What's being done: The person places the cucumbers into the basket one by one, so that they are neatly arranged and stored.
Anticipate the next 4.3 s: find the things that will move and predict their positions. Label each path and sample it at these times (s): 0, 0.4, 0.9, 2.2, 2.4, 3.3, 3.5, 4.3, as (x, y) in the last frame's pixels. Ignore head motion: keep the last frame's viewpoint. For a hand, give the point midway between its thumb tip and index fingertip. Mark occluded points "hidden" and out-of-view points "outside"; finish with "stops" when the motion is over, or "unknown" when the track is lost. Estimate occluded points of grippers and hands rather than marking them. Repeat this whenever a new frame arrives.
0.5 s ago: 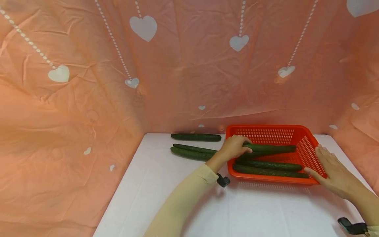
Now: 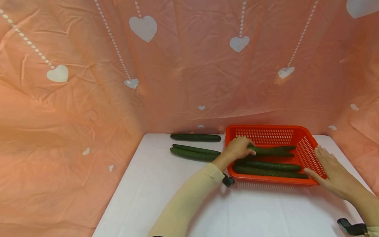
left hand: (255, 151) (258, 153) (245, 145) (197, 147) (189, 150) (179, 154) (179, 155) (179, 159)

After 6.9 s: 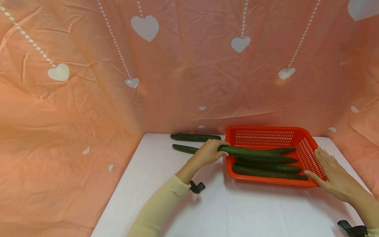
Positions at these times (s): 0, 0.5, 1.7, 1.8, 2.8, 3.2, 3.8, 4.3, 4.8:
bumpy green cucumber: (250, 153) (265, 158) (271, 167) stops
left hand: (228, 151) (241, 154) (246, 152) (244, 152) (198, 146) (187, 147) (181, 149) (180, 152) (180, 154)

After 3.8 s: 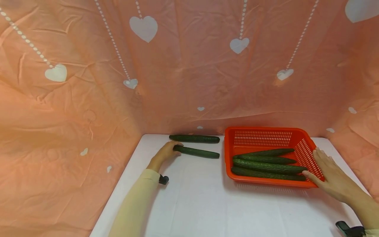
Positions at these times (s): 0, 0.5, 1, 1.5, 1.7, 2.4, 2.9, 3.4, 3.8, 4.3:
slim dark green cucumber: (196, 152) (196, 153) (196, 153) (195, 151) (195, 147) (212, 137) (231, 135) (245, 136) (255, 137) (261, 139)
left hand: (179, 150) (179, 153) (179, 155) (178, 152) (178, 148) (193, 139) (211, 136) (226, 136) (235, 136) (242, 137)

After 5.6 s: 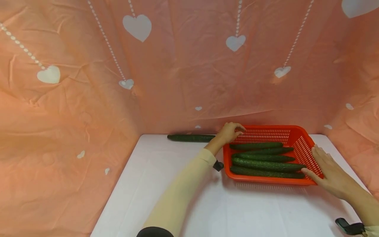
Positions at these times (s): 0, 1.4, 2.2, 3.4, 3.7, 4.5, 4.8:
straight dark green cucumber: (192, 138) (192, 138) (194, 139) (195, 141) (194, 141) (197, 134) (205, 132)
left hand: (242, 132) (183, 135) (179, 139) (177, 141) (176, 141) (176, 135) (184, 133)

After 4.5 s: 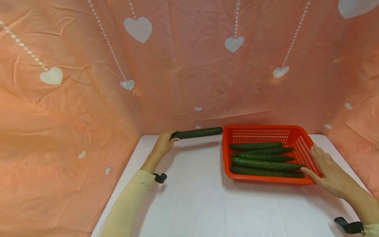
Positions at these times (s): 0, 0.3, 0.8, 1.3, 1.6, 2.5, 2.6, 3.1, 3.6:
straight dark green cucumber: (197, 134) (205, 131) (223, 132) (245, 134) (255, 135) (268, 146) (268, 147) (265, 151) (265, 151)
left hand: (177, 135) (185, 133) (202, 131) (222, 132) (232, 134) (247, 143) (247, 143) (236, 136) (214, 134)

